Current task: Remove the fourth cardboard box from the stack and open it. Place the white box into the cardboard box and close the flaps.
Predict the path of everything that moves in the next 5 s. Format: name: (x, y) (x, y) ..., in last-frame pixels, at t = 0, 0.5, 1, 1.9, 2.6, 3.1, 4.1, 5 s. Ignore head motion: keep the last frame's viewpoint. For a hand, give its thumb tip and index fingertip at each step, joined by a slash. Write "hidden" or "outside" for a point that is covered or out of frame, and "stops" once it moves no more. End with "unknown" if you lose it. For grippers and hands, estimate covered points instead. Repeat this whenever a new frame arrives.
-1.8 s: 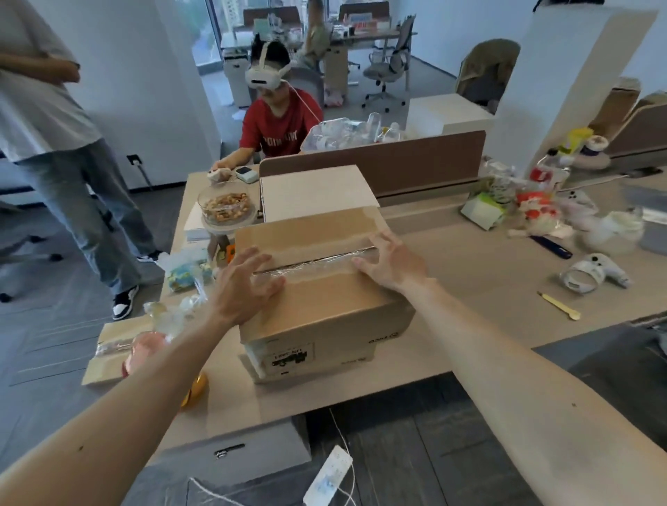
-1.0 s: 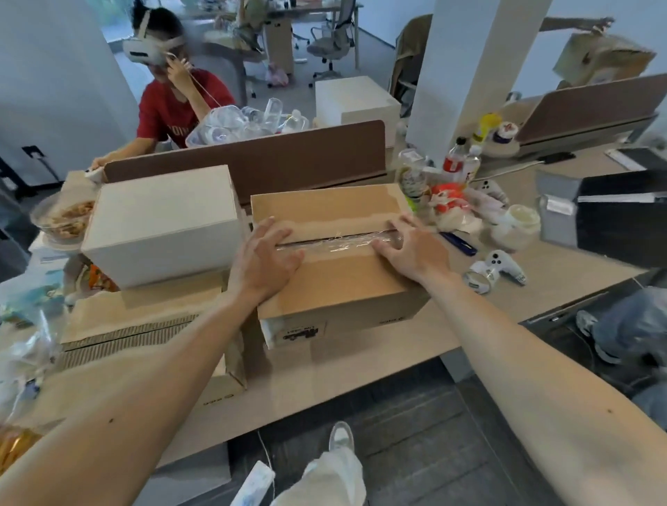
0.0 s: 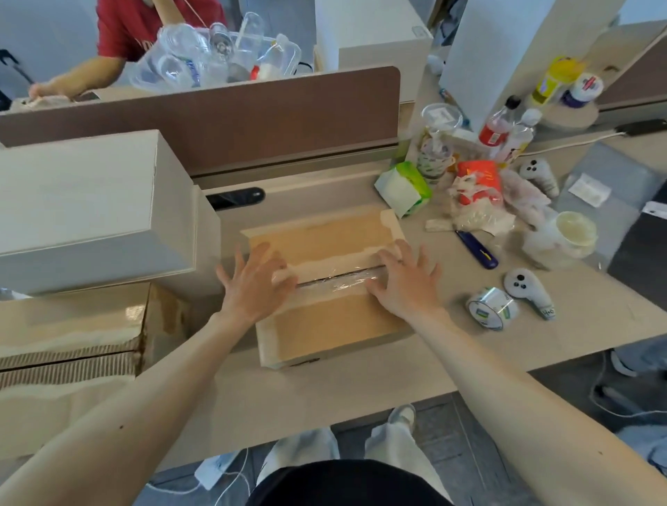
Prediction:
brown cardboard box: (331, 290) (332, 293) (335, 303) (334, 302) (336, 300) (338, 298) stops
white box: (89, 209) (89, 209) (89, 209) (89, 209) (89, 209) (89, 209) (89, 209) (76, 205)
left hand: (295, 277)/(288, 269) (312, 270)/(309, 228) (312, 291)/(311, 227) (292, 205)/(281, 186) (329, 291)/(321, 296) (273, 255)/(256, 250) (180, 239)/(163, 228) (24, 203)/(7, 180)
right hand: (368, 280)/(378, 258) (338, 295)/(345, 276) (385, 314)/(396, 319) (381, 316)/(396, 282) (348, 313)/(357, 310) (436, 254)/(415, 240) (329, 226)/(325, 197) (96, 198)/(110, 170)

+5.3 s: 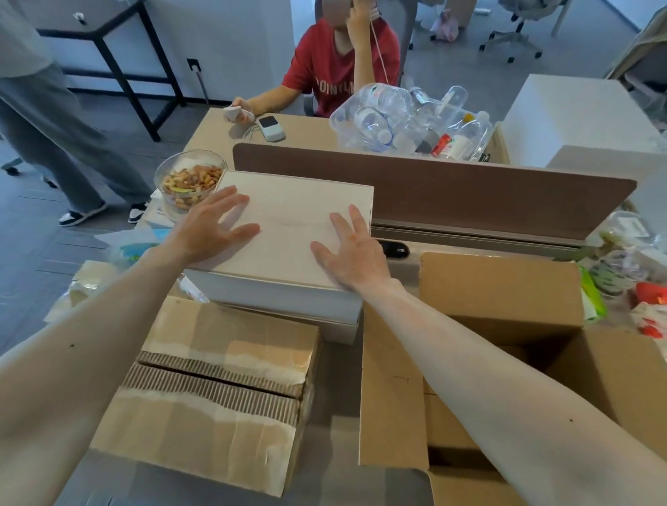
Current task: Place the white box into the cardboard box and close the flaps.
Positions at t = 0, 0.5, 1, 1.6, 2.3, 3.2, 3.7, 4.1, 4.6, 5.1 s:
brown cardboard box: (500, 396) (500, 396) (500, 396) (500, 396) (500, 396) (500, 396) (503, 428) (499, 425) (491, 419) (491, 401)
white box: (283, 238) (278, 229) (463, 242) outside (617, 451) (534, 434) stops
left hand: (257, 225)/(246, 197) (246, 215)/(228, 182) (385, 200)/(347, 143) (605, 365)/(543, 296) (548, 416)/(496, 355) (448, 394)/(435, 367) (410, 364)/(396, 322) (494, 403)/(466, 367) (457, 363)/(439, 335) (448, 298)/(429, 295)
right hand: (314, 242)/(331, 215) (312, 229)/(331, 197) (474, 224)/(491, 177) outside (636, 435)/(634, 376) (629, 421)/(620, 400) outside (620, 441)/(601, 405) outside/(613, 476) (623, 476)/(640, 434)

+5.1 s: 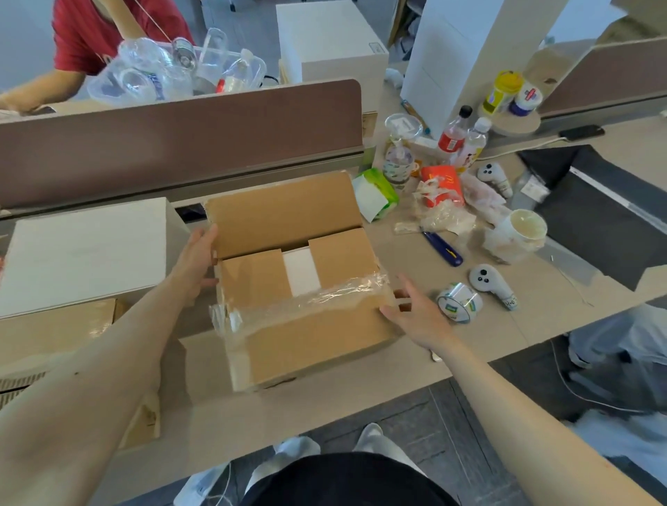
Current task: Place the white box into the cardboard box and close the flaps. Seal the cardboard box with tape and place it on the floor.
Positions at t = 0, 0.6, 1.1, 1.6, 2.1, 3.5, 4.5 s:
brown cardboard box: (304, 297) (293, 304) (309, 299) (323, 295) (323, 297) (306, 304) (306, 304)
clear tape roll: (459, 303) (459, 303) (459, 303) (466, 302) (467, 303) (306, 280) (238, 298)
left hand: (220, 223)/(219, 229) (259, 282)/(245, 279) (299, 287)/(310, 267) (352, 280)/(337, 259) (351, 279)/(335, 255) (236, 280)/(240, 288) (223, 308)/(223, 321)
right hand: (380, 304)/(394, 271) (376, 298)/(387, 277) (419, 275)/(417, 270) (448, 281)/(458, 289) (443, 292)/(448, 297) (282, 279)/(318, 271) (225, 298)/(257, 283)

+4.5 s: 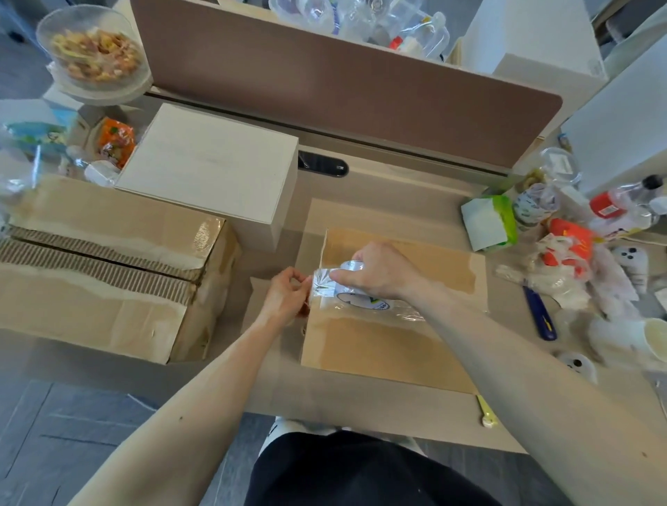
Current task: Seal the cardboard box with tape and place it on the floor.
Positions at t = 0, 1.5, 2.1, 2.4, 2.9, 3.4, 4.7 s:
brown cardboard box: (394, 311) (404, 311) (403, 311) (400, 311) (405, 311) (402, 312) (423, 314)
clear tape roll: (356, 286) (415, 298) (453, 311) (451, 310) (481, 315) (520, 324) (488, 333)
left hand: (312, 275)/(305, 286) (352, 273)/(345, 247) (383, 281)/(369, 259) (386, 283)/(370, 253) (424, 291)/(407, 264) (414, 288)/(402, 259) (467, 296)/(469, 272)
right hand: (333, 273)/(371, 275) (408, 288)/(445, 296) (435, 301)/(480, 307) (449, 307)/(484, 317) (466, 306)/(502, 311) (521, 322)/(546, 330) (506, 315)/(507, 322)

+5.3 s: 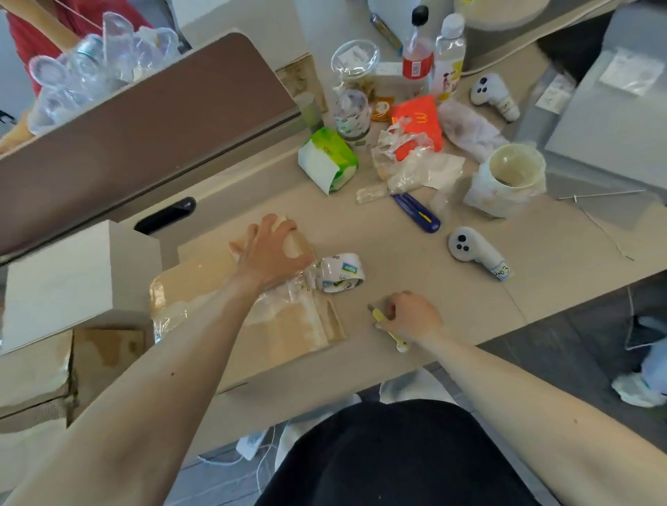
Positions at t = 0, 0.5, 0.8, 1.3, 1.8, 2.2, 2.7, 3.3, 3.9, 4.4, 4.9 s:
clear tape roll: (341, 272) (341, 272) (341, 272) (343, 279) (363, 274) (365, 270) (374, 255) (376, 251) (372, 253) (377, 243) (392, 264)
yellow utility knife: (388, 327) (388, 304) (381, 291) (323, 307) (319, 308) (349, 282) (346, 284) (325, 266) (330, 275) (364, 309) (374, 328)
left hand: (315, 255)/(295, 225) (312, 258)/(297, 235) (335, 237)/(326, 238) (348, 276)/(329, 263) (346, 268)/(346, 266) (349, 266)/(351, 263) (351, 268)/(357, 260) (346, 263)/(346, 253) (347, 267)/(345, 252) (353, 257)/(349, 243) (360, 266)/(368, 253)
right hand: (376, 324)/(392, 318) (395, 311)/(393, 309) (384, 303)/(386, 301) (318, 314)/(331, 315) (317, 311)/(329, 319) (343, 282)/(336, 301) (345, 290)/(342, 296) (327, 266)/(330, 274) (332, 277)/(338, 285) (364, 311)/(369, 312) (387, 282)/(415, 242)

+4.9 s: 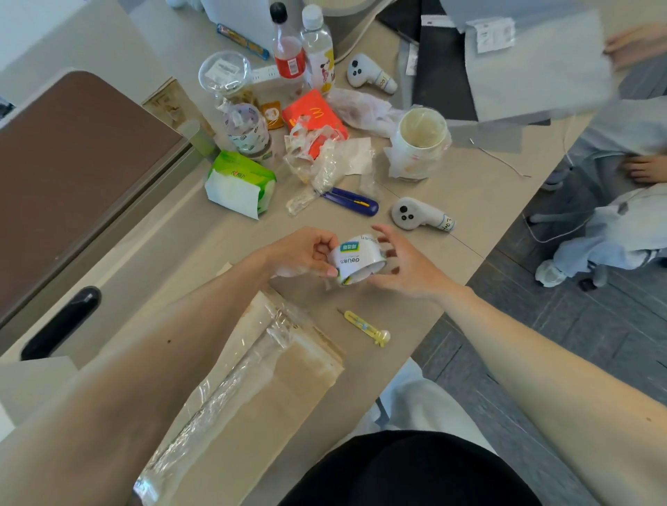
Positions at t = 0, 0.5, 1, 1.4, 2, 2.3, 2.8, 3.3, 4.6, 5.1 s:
brown cardboard box: (240, 396) (240, 396) (240, 396) (240, 396) (240, 396) (222, 400) (222, 399) (223, 400) hidden hidden
clear tape roll: (359, 260) (377, 267) (387, 268) (384, 268) (386, 265) (386, 265) (386, 265) (386, 265) hidden hidden
left hand: (331, 276)/(334, 260) (349, 278)/(348, 258) (355, 277)/(345, 258) (331, 266)/(334, 253) (194, 333)/(192, 317) (190, 423)/(172, 394) (170, 441)/(139, 424) (181, 440)/(137, 423) unknown
right hand: (365, 280)/(371, 230) (386, 281)/(393, 264) (394, 278)/(391, 260) (389, 282)/(383, 256) (265, 322)/(243, 299) (232, 392)/(207, 358) (249, 348)/(247, 293) (249, 370)/(230, 324) unknown

